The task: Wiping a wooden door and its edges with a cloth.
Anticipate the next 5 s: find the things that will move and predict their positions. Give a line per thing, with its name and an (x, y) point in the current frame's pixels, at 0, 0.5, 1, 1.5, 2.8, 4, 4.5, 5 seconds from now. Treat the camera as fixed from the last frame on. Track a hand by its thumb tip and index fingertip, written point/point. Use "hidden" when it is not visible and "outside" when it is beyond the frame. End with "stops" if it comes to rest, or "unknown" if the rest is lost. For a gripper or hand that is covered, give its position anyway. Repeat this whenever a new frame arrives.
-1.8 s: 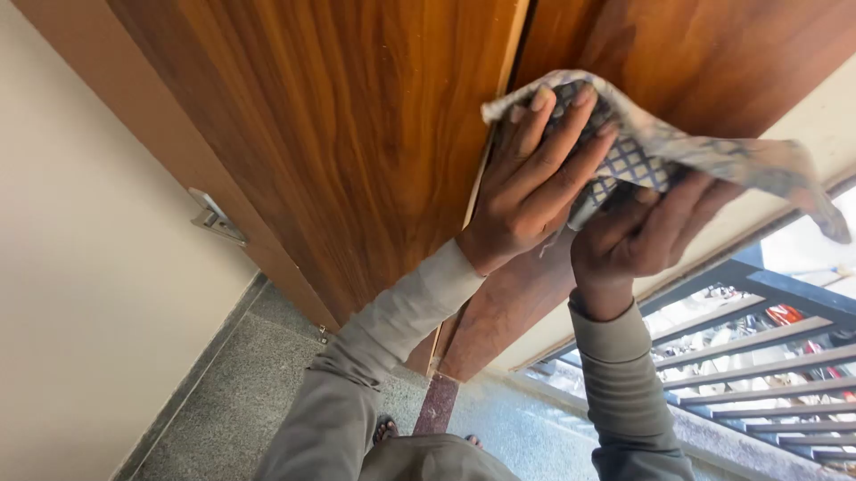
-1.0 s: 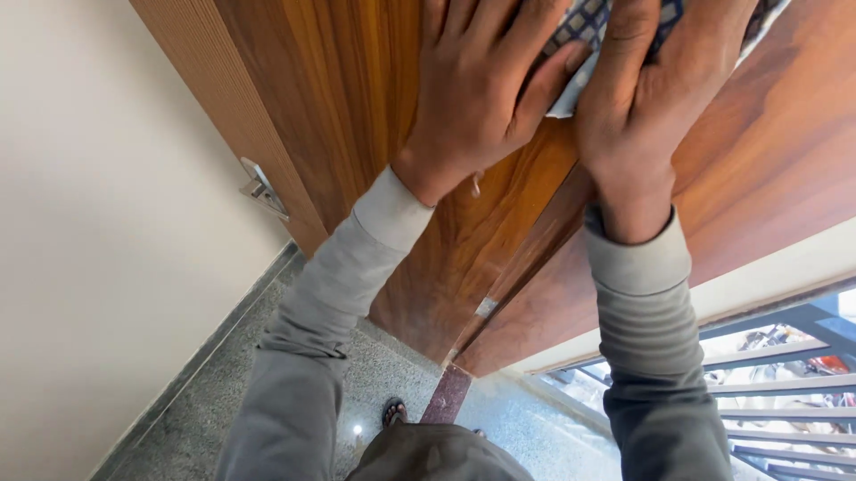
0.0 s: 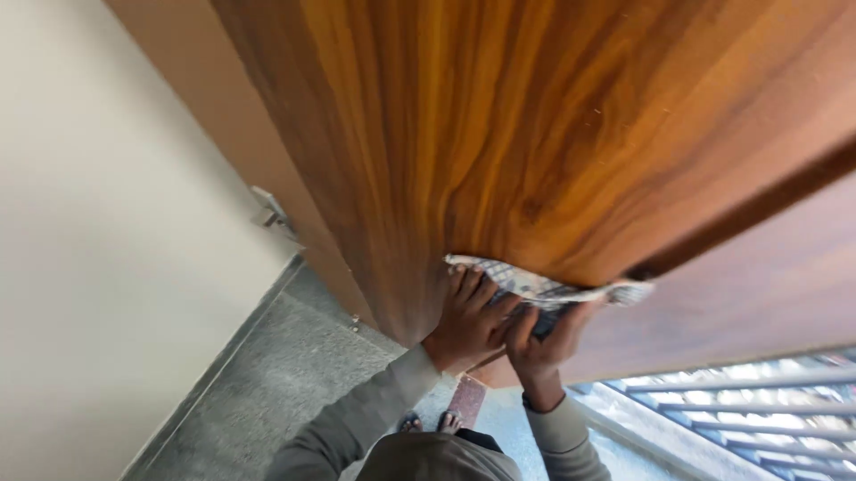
blue checked patterned cloth: (542, 291) (541, 262) (501, 169) (514, 172) outside outside outside outside
left hand: (522, 312)/(517, 292) (494, 271)/(501, 237) (440, 203)/(448, 160) (452, 190)/(457, 160) outside outside outside outside
right hand: (537, 308)/(587, 296) (527, 302)/(577, 274) (487, 196)/(541, 155) (473, 198)/(530, 160) outside outside outside outside

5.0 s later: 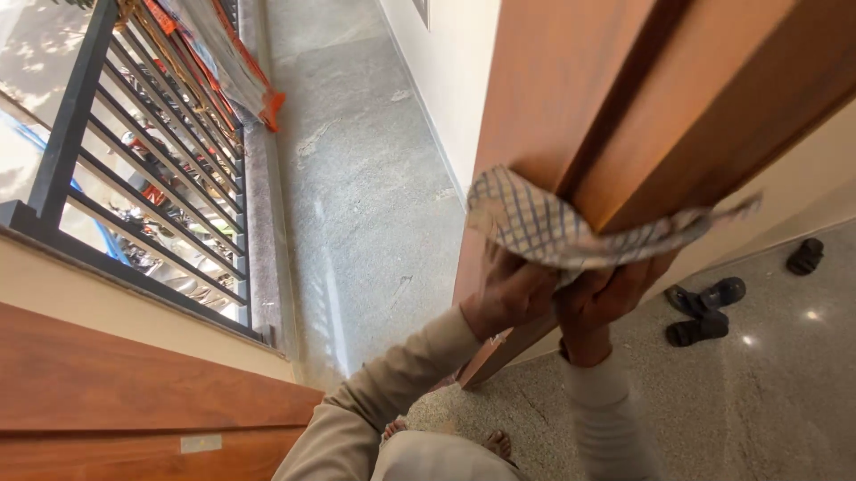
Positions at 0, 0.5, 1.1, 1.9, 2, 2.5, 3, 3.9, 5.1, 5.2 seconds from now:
blue checked patterned cloth: (575, 243) (588, 253) (495, 243) (488, 208) (492, 181) (480, 206) (479, 233) (501, 224) (539, 218) (546, 204)
left hand: (558, 270)/(564, 250) (556, 275)/(563, 249) (463, 269)/(454, 222) (446, 249)/(432, 155) (431, 222)/(441, 123) (421, 231)/(410, 162) (394, 209)/(401, 179) (453, 315)/(434, 181) (475, 271)/(476, 171) (484, 270)/(485, 159)
right hand: (613, 272)/(651, 236) (616, 278)/(686, 244) (525, 259)/(584, 234) (490, 245)/(564, 169) (490, 227)/(584, 137) (472, 251)/(562, 170) (471, 274)/(559, 201) (489, 270)/(583, 183) (518, 276)/(638, 192) (523, 273)/(648, 180)

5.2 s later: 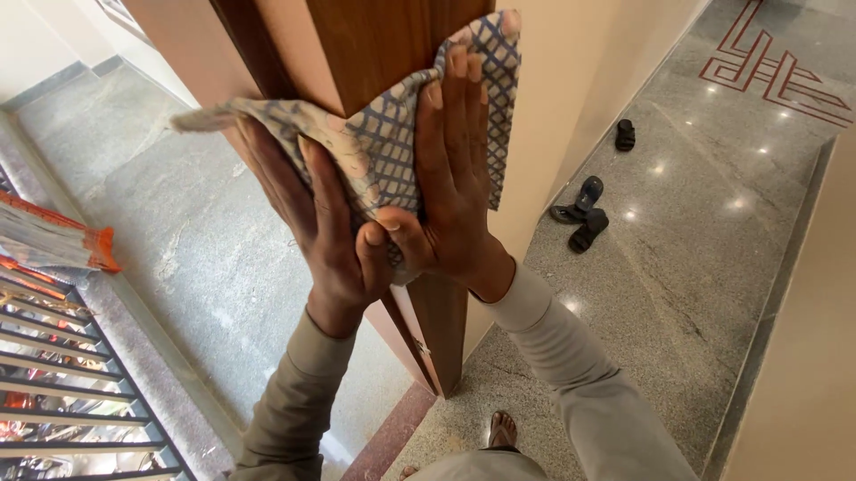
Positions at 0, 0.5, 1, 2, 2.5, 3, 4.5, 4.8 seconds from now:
blue checked patterned cloth: (381, 154) (391, 190) (390, 225) (376, 192) (391, 217) (388, 197) (396, 221) (396, 213)
left hand: (370, 234)/(316, 145) (391, 263)/(338, 198) (382, 283)/(324, 222) (375, 277)/(315, 205) (382, 281)/(328, 218) (380, 269)/(321, 206) (383, 282)/(329, 221) (388, 286)/(332, 224)
right hand: (398, 216)/(437, 97) (407, 247)/(440, 146) (403, 261)/(430, 172) (391, 247)/(428, 132) (401, 258)/(435, 158) (400, 244)/(436, 134) (405, 262)/(440, 165) (406, 264)/(445, 165)

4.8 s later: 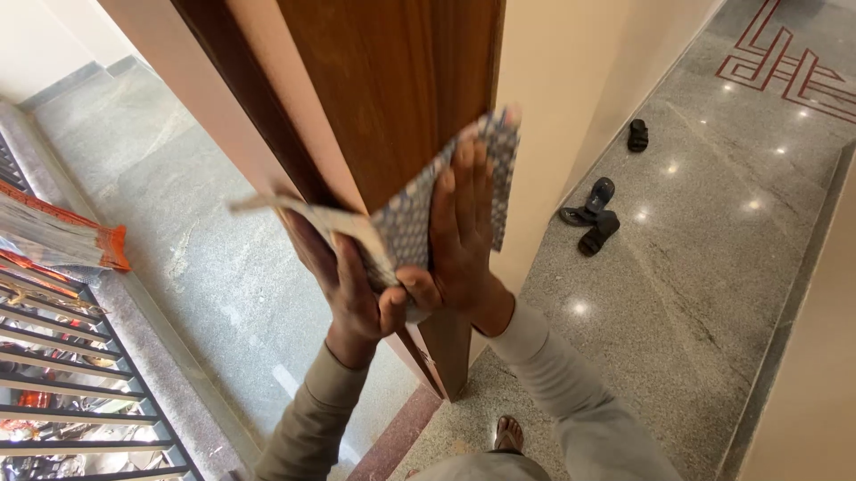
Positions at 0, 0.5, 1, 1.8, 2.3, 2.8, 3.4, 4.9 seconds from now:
blue checked patterned cloth: (401, 224) (405, 245) (397, 219) (400, 218) (410, 216) (419, 226) (418, 199) (408, 223)
left hand: (394, 296)/(338, 236) (393, 306)/(336, 247) (391, 292)/(325, 226) (400, 284)/(336, 209) (407, 293)/(349, 219) (414, 288)/(351, 207) (412, 286)/(349, 202) (415, 300)/(327, 250)
right hand: (411, 275)/(450, 177) (413, 280)/(447, 189) (411, 267)/(450, 156) (417, 261)/(458, 153) (424, 269)/(461, 167) (432, 263)/(471, 160) (435, 255)/(470, 144) (421, 268)/(460, 165)

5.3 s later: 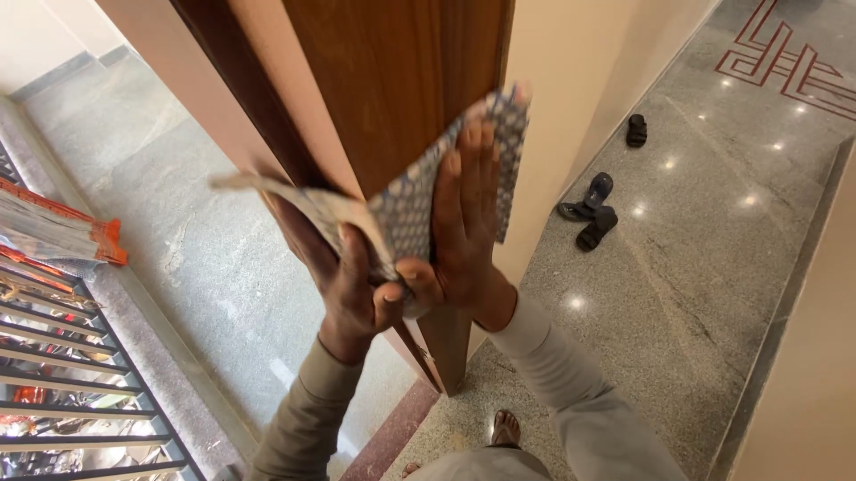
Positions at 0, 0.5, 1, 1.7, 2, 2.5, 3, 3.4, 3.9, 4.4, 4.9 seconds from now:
blue checked patterned cloth: (401, 214) (411, 229) (415, 198) (418, 194) (408, 201) (459, 143) (480, 153) (461, 226) (454, 207) (439, 224) (433, 178)
left hand: (393, 303)/(347, 239) (380, 280)/(346, 213) (395, 260)/(364, 189) (406, 256)/(370, 185) (408, 259)/(309, 211) (446, 217)/(375, 116) (459, 222)/(399, 115) (438, 274)/(381, 183) (418, 248)/(369, 147) (400, 248)/(333, 143) (365, 220)/(303, 128)
right hand: (413, 270)/(456, 158) (425, 270)/(465, 161) (444, 240)/(480, 130) (450, 235)/(479, 130) (444, 243)/(475, 147) (470, 194)/(555, 107) (477, 213)/(578, 130) (441, 292)/(536, 224) (418, 257)/(526, 225) (396, 262)/(511, 218) (356, 240)/(427, 183)

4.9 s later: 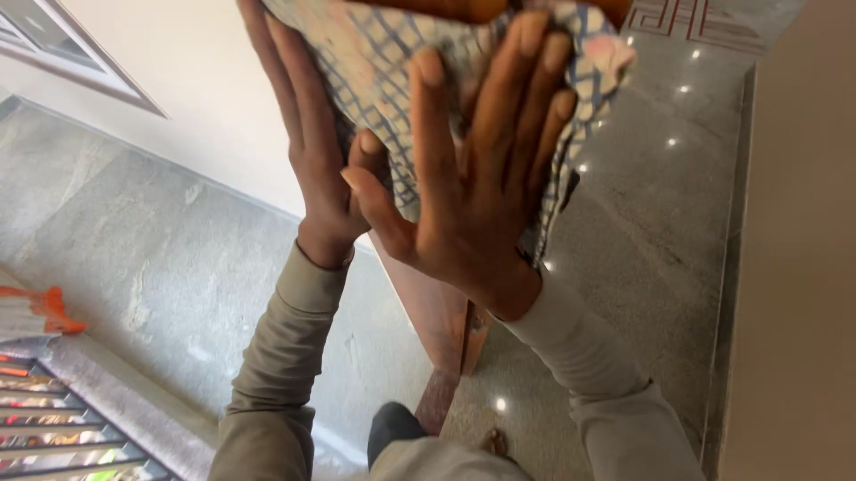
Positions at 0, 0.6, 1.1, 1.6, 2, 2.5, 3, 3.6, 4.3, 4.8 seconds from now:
blue checked patterned cloth: (435, 87) (533, 118) (484, 155) (453, 120) (439, 97) (467, 93) (503, 49) (475, 11) (489, 64) outside
left hand: (372, 150)/(293, 62) (431, 158)/(374, 71) (404, 166)/(420, 90) (374, 146)/(403, 67) (377, 114)/(384, 13) (387, 113)/(395, 24) (380, 71)/outside (346, 48)/outside (383, 66)/(388, 3) outside
right hand: (368, 170)/(437, 80) (445, 165)/(529, 83) (408, 188)/(473, 124) (398, 167)/(454, 89) (413, 169)/(468, 97) (425, 150)/(495, 81) (436, 132)/(518, 37) (436, 76)/outside (473, 107)/(596, 36) outside

